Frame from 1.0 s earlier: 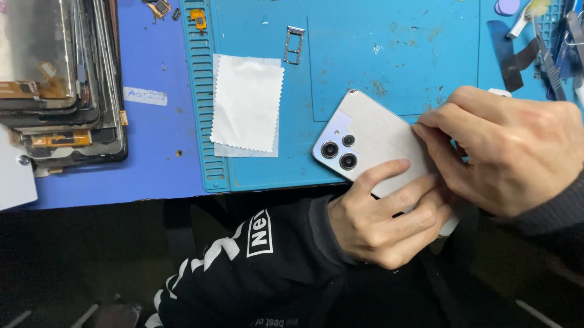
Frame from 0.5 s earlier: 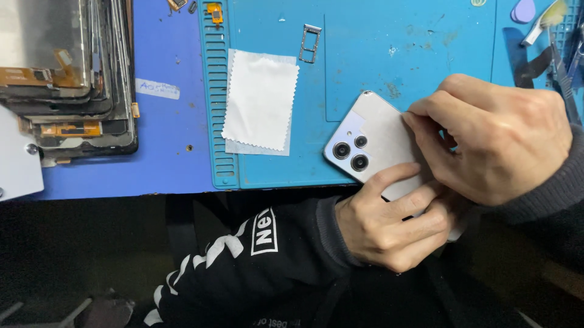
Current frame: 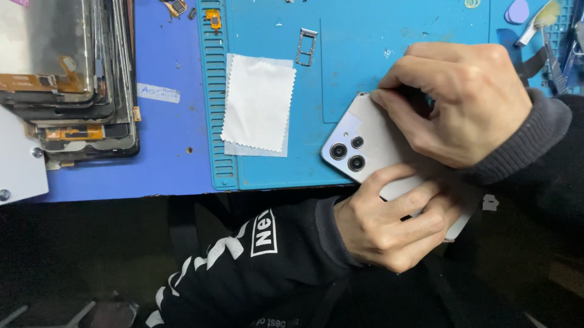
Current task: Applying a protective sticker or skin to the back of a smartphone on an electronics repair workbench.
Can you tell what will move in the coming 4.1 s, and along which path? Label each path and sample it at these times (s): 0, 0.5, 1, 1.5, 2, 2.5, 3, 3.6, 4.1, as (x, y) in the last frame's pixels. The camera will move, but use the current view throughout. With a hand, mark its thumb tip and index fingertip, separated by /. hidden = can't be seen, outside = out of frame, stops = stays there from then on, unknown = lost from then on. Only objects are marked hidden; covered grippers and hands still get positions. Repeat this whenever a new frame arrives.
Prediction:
white smartphone: (392, 160) (401, 160) (408, 159) (398, 159) (398, 161) (403, 166) (410, 165) (426, 177) (420, 183)
thin dark pry blade: (415, 98) (479, 138) (477, 134) (475, 131) (424, 100) (438, 104) (484, 128) (541, 157) (541, 157)
left hand: (434, 222)/(458, 203) (437, 221)/(463, 205) (438, 210)/(463, 201) (433, 218)/(461, 205) (436, 224)/(464, 204) (439, 228)/(466, 206) (438, 220)/(464, 209) (460, 231)/(483, 222) (438, 278)/(462, 276)
right hand: (382, 98)/(389, 89) (430, 132)/(438, 124) (478, 165)/(478, 157) (427, 125)/(434, 118) (382, 94)/(392, 88) (385, 103)/(395, 95) (447, 150)/(453, 142) (570, 116)/(565, 97) (568, 25)/outside

